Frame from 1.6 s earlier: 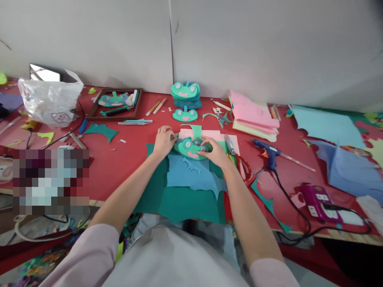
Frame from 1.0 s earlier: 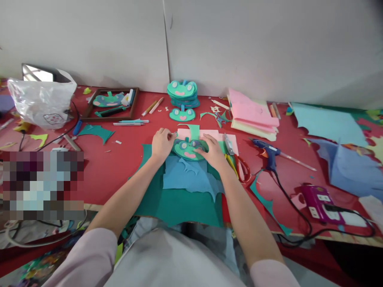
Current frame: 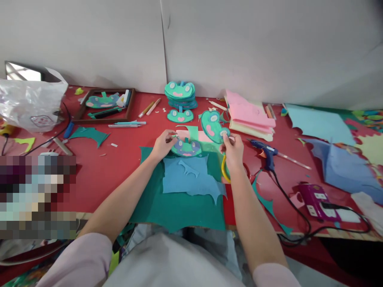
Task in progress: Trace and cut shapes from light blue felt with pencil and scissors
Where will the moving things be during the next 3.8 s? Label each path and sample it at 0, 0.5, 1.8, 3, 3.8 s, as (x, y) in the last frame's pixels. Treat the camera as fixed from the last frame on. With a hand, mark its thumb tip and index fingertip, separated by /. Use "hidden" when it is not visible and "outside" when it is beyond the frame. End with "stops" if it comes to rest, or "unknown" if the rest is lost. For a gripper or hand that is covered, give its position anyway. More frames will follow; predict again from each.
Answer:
green felt frog face: (213, 128) (208, 126) (192, 131) hidden (199, 134)
blue-patched felt frog face: (186, 147) (178, 130) (170, 129) (181, 115) (181, 115)
left hand: (178, 140)/(178, 135) (170, 131)/(167, 124) (162, 128)/(159, 121) (180, 144)/(182, 144) (179, 139)/(182, 146)
right hand: (223, 134)/(227, 136) (219, 131)/(221, 132) (209, 147)/(209, 147) unknown

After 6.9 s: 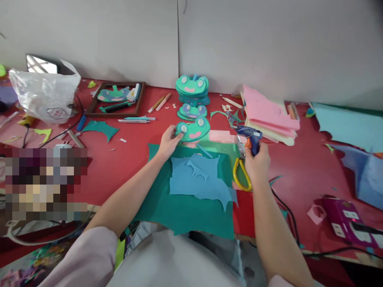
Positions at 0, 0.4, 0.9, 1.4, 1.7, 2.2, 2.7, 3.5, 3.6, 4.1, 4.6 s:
green felt frog face: (193, 130) (203, 128) (211, 140) stops
blue hot glue gun: (251, 136) (255, 134) (257, 133) (255, 134) (254, 134) (254, 133) (256, 134) (238, 139) (238, 138) (240, 138) (243, 136)
left hand: (185, 133)/(181, 130) (191, 133)/(189, 131) (169, 127)/(172, 125) (182, 136)/(181, 127) (180, 140)/(185, 128) (197, 146)/(199, 146) (209, 152)/(211, 154) (199, 146)/(201, 143) (201, 147)/(203, 146) (203, 150)/(205, 150) (202, 147)/(201, 146)
right hand: (246, 147)/(250, 143) (249, 147)/(254, 142) (250, 146)/(256, 141) (249, 147)/(254, 141) (249, 147)/(253, 142) (249, 147)/(253, 142) (249, 146)/(253, 142) (237, 151)/(242, 144) (237, 151)/(242, 144) (238, 149)/(243, 145) (238, 148)/(246, 145)

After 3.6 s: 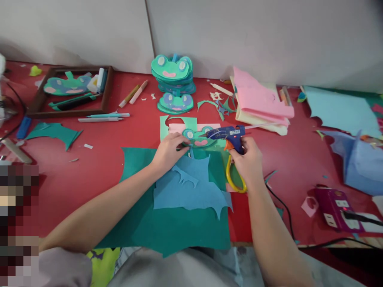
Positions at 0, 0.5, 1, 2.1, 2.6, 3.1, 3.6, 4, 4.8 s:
blue hot glue gun: (230, 135) (232, 134) (235, 132) (237, 132) (238, 131) (231, 136) (222, 145) stops
left hand: (188, 147)/(191, 145) (191, 151)/(193, 151) (190, 147)/(188, 146) (181, 136)/(181, 136) (176, 128)/(175, 129) (191, 150)/(187, 152) (187, 151)/(185, 153) stops
right hand: (230, 149)/(234, 141) (230, 147)/(236, 141) (231, 145)/(239, 141) (228, 143)/(236, 141) (227, 143)/(236, 141) (225, 146)/(232, 146) (220, 157)/(228, 149) (220, 157)/(228, 148) (225, 159)/(228, 156)

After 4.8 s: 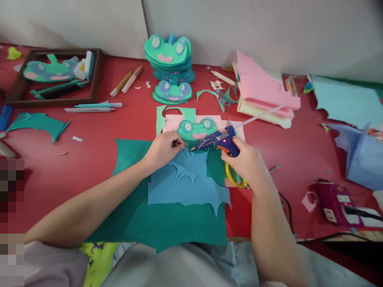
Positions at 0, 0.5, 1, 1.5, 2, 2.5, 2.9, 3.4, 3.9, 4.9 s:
blue hot glue gun: (220, 139) (220, 138) (219, 138) (220, 138) (222, 139) (224, 139) (225, 138) (225, 138) (225, 138) (264, 121)
right hand: (224, 152)/(227, 149) (224, 152)/(226, 150) (224, 151)/(225, 149) (225, 151)/(225, 148) (227, 152)/(228, 146) (229, 152)/(230, 145) (229, 151)/(231, 143) (223, 151)/(230, 143) (219, 154)/(230, 143) (261, 130)/(260, 139)

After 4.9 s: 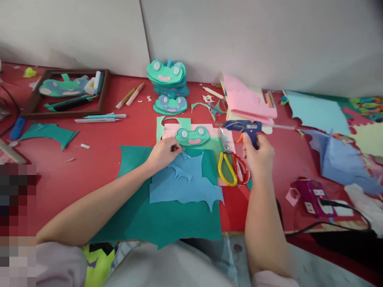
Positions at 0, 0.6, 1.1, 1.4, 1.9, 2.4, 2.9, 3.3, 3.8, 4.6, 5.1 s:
blue hot glue gun: (247, 128) (256, 139) stops
small blue felt strip: (184, 155) (184, 155) (180, 143) (178, 139) (183, 144) (183, 144) (184, 144) (183, 145) (183, 146) (184, 146) (188, 152)
left hand: (181, 150)/(179, 152) (180, 149)/(179, 152) (175, 135)/(172, 143) (173, 133)/(172, 142) (176, 136)/(175, 144) (177, 138)/(175, 143) (177, 138)/(175, 144) (177, 139)/(176, 143) (177, 141)/(176, 145) (177, 141)/(175, 145) (184, 145)/(180, 148)
right hand: (245, 136)/(246, 143) (256, 141)/(259, 144) (207, 136)/(202, 135) (195, 142)/(190, 143) (185, 149)/(184, 146) (185, 149)/(185, 149) (187, 148)/(185, 148) (186, 149)/(186, 149) (187, 150)/(186, 150) (187, 150)/(185, 149) (194, 145)/(190, 149)

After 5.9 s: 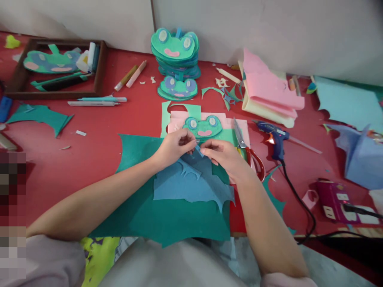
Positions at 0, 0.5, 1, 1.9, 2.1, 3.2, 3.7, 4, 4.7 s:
small blue felt strip: (200, 150) (201, 145) (202, 131) stops
left hand: (197, 142)/(194, 145) (199, 146)/(197, 146) (196, 133)/(196, 133) (199, 140)/(198, 140) stops
right hand: (201, 150)/(200, 152) (206, 143)/(202, 144) (208, 136)/(204, 133) (199, 137)/(199, 134) (199, 136)/(199, 134) (203, 135)/(204, 134) (202, 135)/(203, 134) (203, 136)/(203, 133) (206, 134)/(206, 132)

